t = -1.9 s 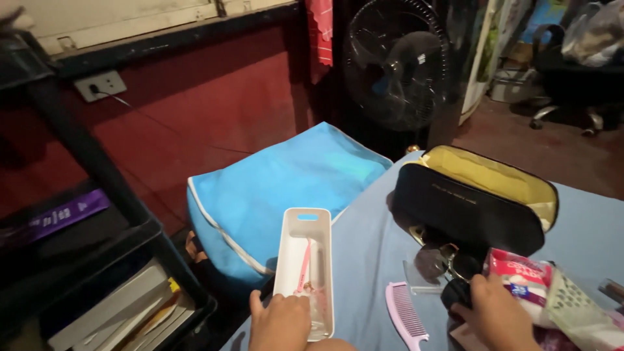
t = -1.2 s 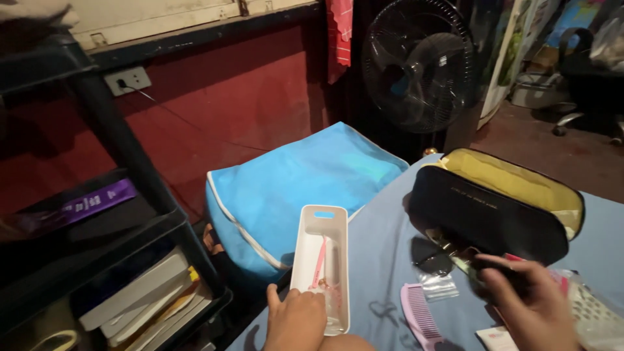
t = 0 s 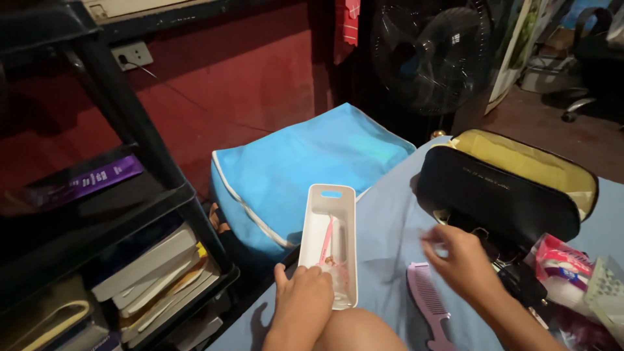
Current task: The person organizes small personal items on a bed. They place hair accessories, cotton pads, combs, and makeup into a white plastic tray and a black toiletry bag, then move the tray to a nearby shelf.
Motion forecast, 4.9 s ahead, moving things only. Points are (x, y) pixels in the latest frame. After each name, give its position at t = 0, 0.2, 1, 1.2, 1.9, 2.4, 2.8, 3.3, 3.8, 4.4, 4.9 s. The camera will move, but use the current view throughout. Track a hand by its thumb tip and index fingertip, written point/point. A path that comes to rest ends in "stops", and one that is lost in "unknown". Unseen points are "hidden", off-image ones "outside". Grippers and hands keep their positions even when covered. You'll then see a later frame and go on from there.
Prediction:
small clear zip bag: (417, 242) (349, 244) (336, 212) (349, 212) (329, 277) hidden hidden hidden hidden hidden hidden
dark aviator sunglasses: (507, 273) (507, 273) (507, 273) (507, 273) (507, 273) (507, 273) (507, 273) (492, 263) (423, 237) (334, 210) (331, 225)
left hand: (314, 289)/(324, 293) (316, 290)/(324, 292) (334, 296)/(323, 286) (323, 274)/(323, 279) (303, 269)/(314, 268) (310, 278)/(316, 277) (324, 277)/(328, 262) (319, 278)/(326, 273) (321, 281)/(325, 281) (316, 283)/(318, 297) (332, 289)/(325, 274)
right hand: (426, 245)/(423, 244) (355, 255)/(356, 252) (343, 215)/(350, 215) (359, 216)/(368, 220) (337, 290)/(342, 290) (353, 264)/(335, 264) (364, 268)/(354, 247) (483, 280)/(500, 279) (416, 248)/(419, 235) (328, 246)/(334, 205) (393, 254)/(400, 223)

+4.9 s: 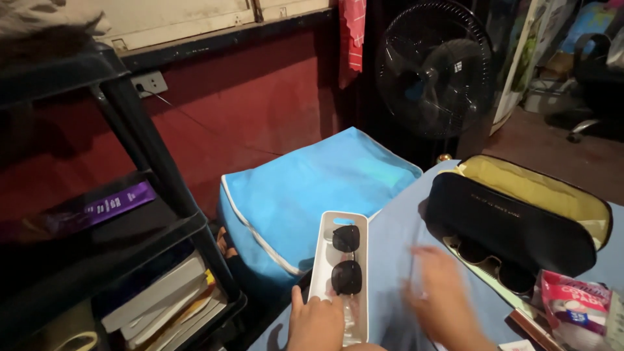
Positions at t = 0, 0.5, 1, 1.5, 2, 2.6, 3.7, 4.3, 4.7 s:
white plastic tray: (340, 276) (338, 274) (338, 276) (339, 275) (345, 275) (345, 275) (334, 272) (296, 265) (211, 287)
round gold-rimmed sunglasses: (492, 263) (495, 253) (451, 264) (328, 245) (329, 260) (327, 264) (70, 198) stops
left hand: (343, 320)/(335, 303) (330, 313)/(334, 316) (337, 318)/(335, 316) (330, 316)/(332, 324) (333, 311)/(332, 314) (338, 303)/(334, 312) (315, 322)/(307, 307) (258, 317)/(251, 293) outside
right hand: (404, 283)/(411, 250) (509, 273)/(514, 272) (463, 281)/(460, 270) (332, 256)/(329, 260) (319, 286)/(332, 254) (344, 287)/(348, 249) (349, 291)/(341, 289) (319, 261)/(292, 286) (242, 291)/(215, 282)

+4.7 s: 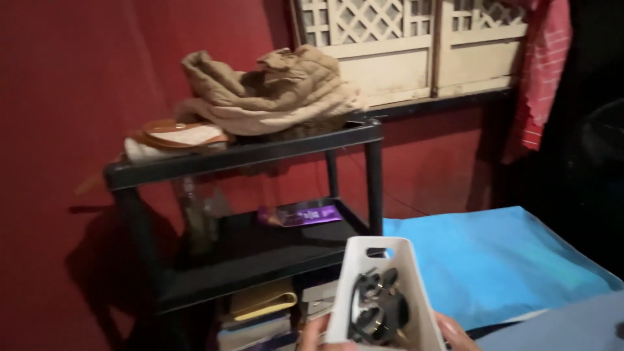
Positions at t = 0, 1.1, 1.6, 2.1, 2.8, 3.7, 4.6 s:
white plastic tray: (380, 302) (337, 213) (338, 208) (336, 206) (338, 217) stops
left hand: (356, 336)/(339, 310) (328, 214)/(323, 219) (347, 232)/(319, 224) (344, 237)/(318, 212) outside outside outside

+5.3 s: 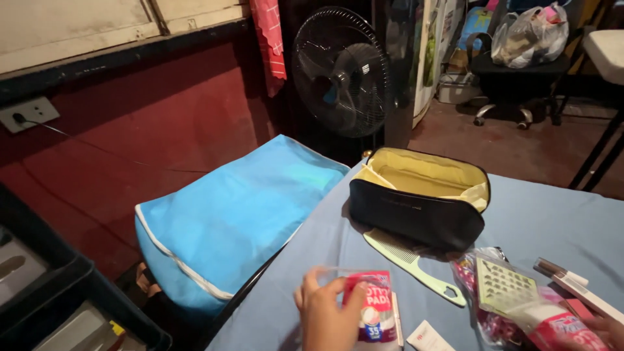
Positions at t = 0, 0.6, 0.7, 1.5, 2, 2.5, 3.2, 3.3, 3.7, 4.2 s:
pink cotton pads pack: (371, 308) (381, 311) (378, 313) outside hidden hidden hidden outside outside hidden
cotton pads in clear zip bag: (554, 325) (528, 326) (526, 331) outside outside outside hidden outside outside outside
left hand: (361, 286)/(358, 282) (370, 287)/(367, 283) (370, 286)/(362, 285) (157, 341)/(157, 326) unknown
right hand: (571, 311)/(556, 305) (549, 335)/(554, 303) (535, 346)/(548, 306) (248, 308)/(245, 274) outside outside outside outside outside outside

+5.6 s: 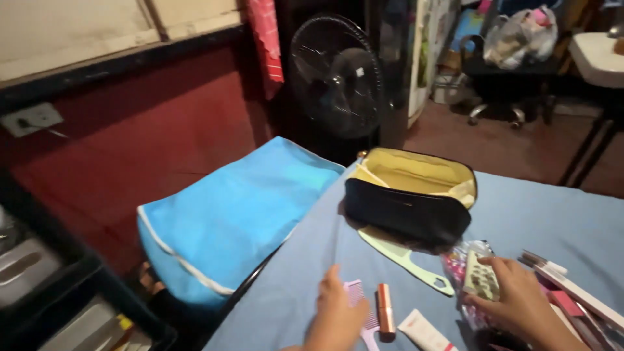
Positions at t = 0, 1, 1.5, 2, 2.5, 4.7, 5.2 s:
lilac comb: (361, 312) (357, 303) (349, 274) (357, 267) (351, 261) outside outside
pale green comb: (406, 261) (406, 261) (399, 252) (395, 257) (336, 230) outside hidden
pale green false eyelash box: (482, 280) (494, 298) (493, 292) stops
left hand: (365, 300)/(336, 267) (375, 328)/(353, 325) (359, 271)/(362, 277) (356, 267)/(364, 270) (349, 258)/(348, 253) outside outside
right hand: (467, 300)/(479, 264) (490, 333)/(488, 310) (426, 285)/(428, 276) (402, 283)/(402, 287) (371, 310)/(365, 284) unknown

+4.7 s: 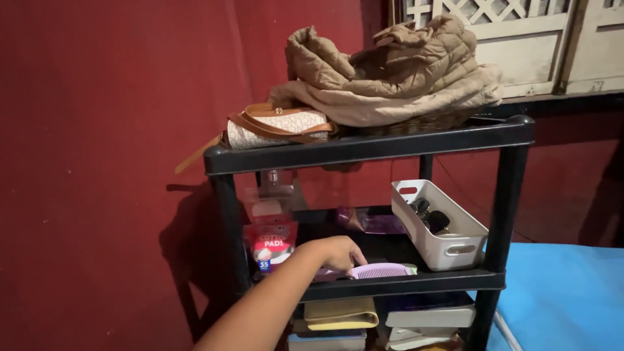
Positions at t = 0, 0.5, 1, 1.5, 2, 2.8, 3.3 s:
lilac comb: (375, 271) (361, 269) stops
pale green comb: (408, 269) (413, 284) stops
left hand: (350, 277)/(368, 271) (354, 237)/(366, 241) (536, 349)/(562, 327) outside outside outside outside

